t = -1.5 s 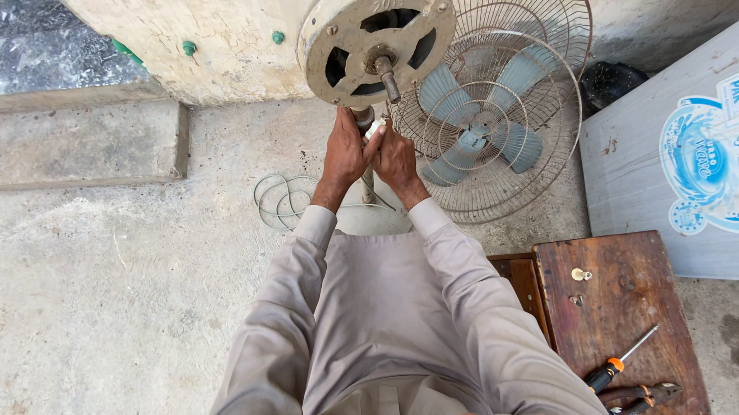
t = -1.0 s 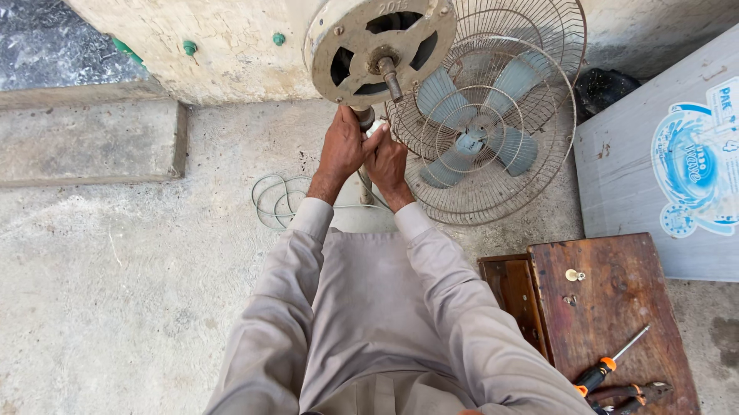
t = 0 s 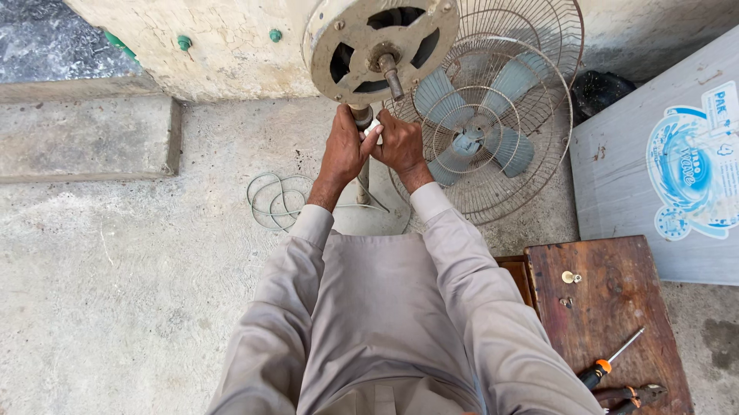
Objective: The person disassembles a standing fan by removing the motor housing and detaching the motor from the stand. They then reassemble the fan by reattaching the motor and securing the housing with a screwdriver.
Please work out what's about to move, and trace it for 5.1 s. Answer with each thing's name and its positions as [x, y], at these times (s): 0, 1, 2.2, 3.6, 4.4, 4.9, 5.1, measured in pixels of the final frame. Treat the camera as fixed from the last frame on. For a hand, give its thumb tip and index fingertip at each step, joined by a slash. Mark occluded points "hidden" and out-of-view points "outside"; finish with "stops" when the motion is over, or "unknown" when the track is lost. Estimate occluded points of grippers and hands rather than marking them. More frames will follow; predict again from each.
beige fan motor housing: [380, 29] [380, 29] [336, 37] [363, 9] [382, 18] [357, 16] [358, 6]
left hand: [381, 125]/[357, 104] [335, 99]/[338, 78] [357, 97]/[337, 54] [372, 100]/[364, 105] [373, 100]/[364, 92] [369, 111]/[357, 96] [335, 96]/[342, 81]
right hand: [358, 127]/[381, 120] [384, 119]/[490, 33] [398, 95]/outside [337, 81]/[335, 77] [341, 79]/[346, 74] [334, 87]/[337, 79] [336, 85]/[336, 82]

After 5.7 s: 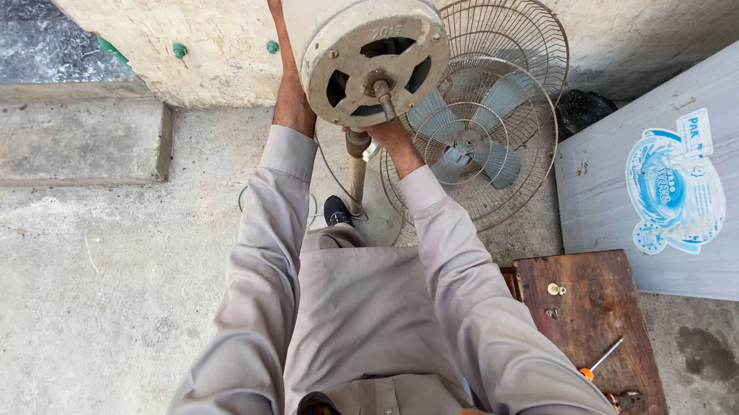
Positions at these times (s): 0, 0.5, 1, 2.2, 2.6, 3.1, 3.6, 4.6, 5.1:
beige fan motor housing: [365, 38] [322, 39] [309, 43] [304, 24] [312, 28] [314, 22] [314, 24] [321, 43] [339, 44]
left hand: [280, 19]/[316, 5] [262, 65]/[284, 34] [231, 78]/[273, 37] [250, 90]/[268, 45] [260, 97]/[273, 54] [255, 96]/[275, 53] [262, 97]/[273, 63] [238, 79]/[272, 38] [236, 62]/[289, 25]
right hand: [352, 122]/[351, 105] [348, 116]/[347, 113] [345, 123]/[346, 121] [339, 111]/[341, 104] [340, 103]/[342, 98] [341, 104]/[343, 102] [342, 109]/[345, 106] [339, 102]/[342, 108] [335, 106]/[343, 94]

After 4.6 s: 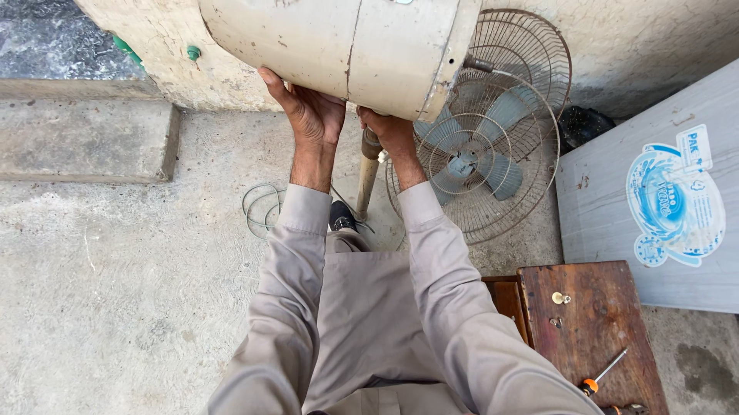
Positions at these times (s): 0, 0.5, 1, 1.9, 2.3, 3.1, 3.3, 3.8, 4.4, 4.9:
beige fan motor housing: [346, 46] [363, 48] [334, 47] [336, 53] [353, 55] [347, 51] [338, 49] [383, 56] [392, 62] [382, 60]
left hand: [263, 77]/[297, 38] [261, 60]/[315, 26] [278, 103]/[294, 59] [266, 99]/[295, 56] [269, 72]/[319, 43] [349, 97]/[364, 92] [347, 93]/[361, 95] [361, 104]/[360, 95] [352, 110]/[363, 106] [376, 108]/[366, 95]
right hand: [359, 107]/[361, 113] [355, 110]/[363, 98] [357, 112]/[360, 110] [358, 107]/[360, 109] [362, 104]/[371, 99] [370, 107]/[372, 94] [369, 107]/[367, 96] [363, 120]/[381, 104] [388, 115]/[391, 101] [367, 119]/[376, 105]

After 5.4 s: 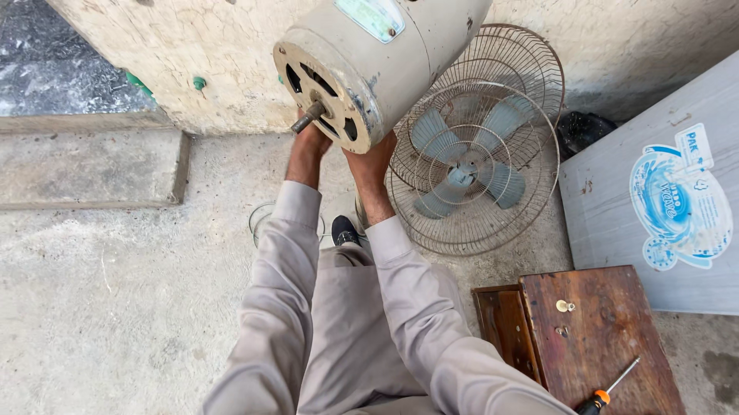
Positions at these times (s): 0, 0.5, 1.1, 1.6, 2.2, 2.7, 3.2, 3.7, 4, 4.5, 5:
beige fan motor housing: [375, 60] [370, 59] [337, 61] [354, 74] [343, 66] [356, 72] [353, 70] [365, 72] [368, 74] [366, 79] [368, 81]
left hand: [315, 78]/[324, 67] [255, 50]/[307, 13] [348, 157]/[332, 93] [323, 124]/[336, 100] [363, 118]/[331, 110] [368, 124]/[338, 106] [362, 129]/[348, 111] [359, 115]/[348, 109] [359, 123]/[341, 118] [350, 119]/[360, 116] [358, 129]/[338, 120]
right hand: [338, 127]/[356, 106] [352, 135]/[438, 66] [433, 71]/[401, 59] [358, 141]/[363, 121] [355, 137]/[358, 115] [358, 141]/[365, 123] [353, 142]/[366, 122] [361, 130]/[362, 112] [359, 132]/[363, 116] [350, 138]/[362, 124] [366, 133]/[369, 115]

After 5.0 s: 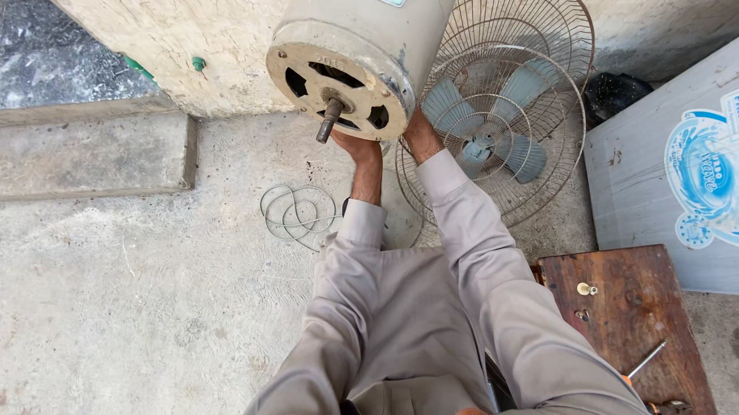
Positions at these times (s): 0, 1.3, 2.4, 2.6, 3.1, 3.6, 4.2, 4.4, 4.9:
beige fan motor housing: [360, 55] [355, 50] [356, 54] [364, 45] [354, 48] [326, 36] [332, 30] [334, 39] [375, 53]
left hand: [353, 110]/[331, 102] [282, 108]/[279, 47] [345, 116]/[343, 110] [349, 98]/[350, 93] [255, 63]/[279, 28] [330, 94]/[299, 39] [307, 110]/[324, 83] [303, 113]/[339, 100] [327, 112]/[338, 106]
right hand: [363, 113]/[365, 93] [456, 73]/[436, 22] [353, 118]/[358, 94] [351, 112]/[364, 92] [407, 153]/[451, 73] [437, 23]/[398, 3] [352, 118]/[354, 82] [347, 121]/[353, 92] [355, 123]/[366, 105]

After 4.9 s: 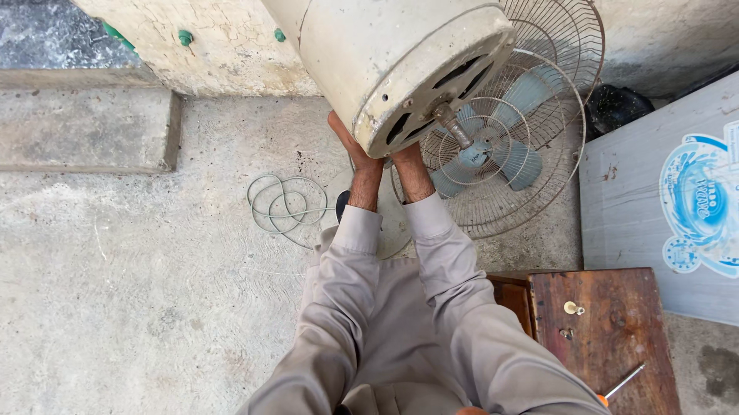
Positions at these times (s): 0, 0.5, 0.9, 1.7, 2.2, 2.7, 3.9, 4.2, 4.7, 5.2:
beige fan motor housing: [398, 55] [390, 53] [400, 47] [421, 63] [431, 69] [429, 60] [440, 19] [436, 33] [424, 32] [438, 55]
left hand: [344, 112]/[355, 106] [375, 110]/[377, 102] [311, 84]/[317, 39] [404, 91]/[359, 25] [399, 115]/[366, 42] [396, 106]/[365, 34] [425, 115]/[403, 23] [454, 104]/[452, 11] [441, 78]/[432, 12] [448, 88]/[434, 28]
right hand: [369, 124]/[381, 106] [375, 116]/[382, 109] [390, 116]/[397, 96] [372, 106]/[392, 92] [392, 120]/[394, 101] [388, 119]/[389, 112] [381, 121]/[384, 97] [382, 116]/[386, 116] [380, 100]/[405, 83] [392, 124]/[392, 116]

